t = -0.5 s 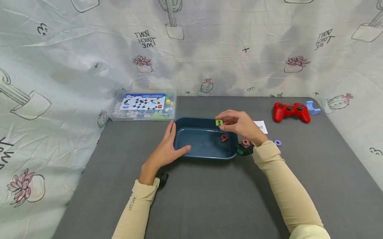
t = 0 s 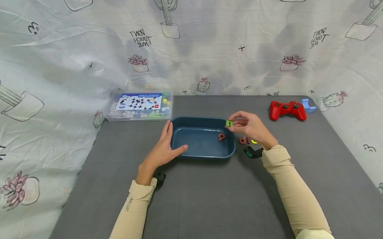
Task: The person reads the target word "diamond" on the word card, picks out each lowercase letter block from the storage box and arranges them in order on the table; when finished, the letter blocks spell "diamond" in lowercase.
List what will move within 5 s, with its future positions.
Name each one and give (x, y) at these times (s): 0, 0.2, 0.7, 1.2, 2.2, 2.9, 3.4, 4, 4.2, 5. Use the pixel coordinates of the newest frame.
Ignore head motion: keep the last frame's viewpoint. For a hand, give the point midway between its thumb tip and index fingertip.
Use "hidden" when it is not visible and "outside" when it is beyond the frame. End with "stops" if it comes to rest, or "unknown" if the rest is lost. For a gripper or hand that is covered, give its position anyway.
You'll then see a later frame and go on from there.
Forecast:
green letter n block: (229, 123) (235, 125) (252, 127) (262, 128) (284, 134) (281, 140) stops
right hand: (228, 125) (235, 127) (250, 128) (261, 129) (283, 135) (281, 142) (280, 141) (281, 140) (283, 137) (308, 94)

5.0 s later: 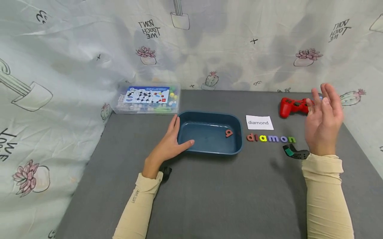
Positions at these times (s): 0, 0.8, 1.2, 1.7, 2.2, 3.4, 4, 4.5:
reddish-brown letter d block: (229, 133) (229, 133) (229, 133) (229, 133) (229, 133) (209, 140) stops
right hand: (325, 92) (246, 86) (218, 102) (211, 117) (211, 117) (206, 139) stops

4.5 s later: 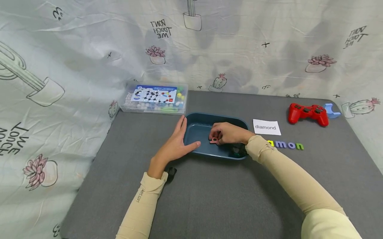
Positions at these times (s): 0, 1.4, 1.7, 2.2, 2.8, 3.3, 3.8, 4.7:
reddish-brown letter d block: (214, 140) (233, 127) (246, 126) (262, 128) (279, 125) (297, 122) (313, 120) (316, 123)
right hand: (212, 143) (230, 128) (241, 127) (257, 129) (280, 121) (299, 121) (316, 119) (318, 121)

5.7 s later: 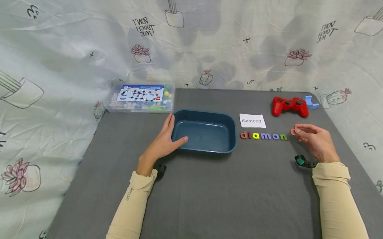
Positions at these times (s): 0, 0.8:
right hand: (294, 128) (293, 136)

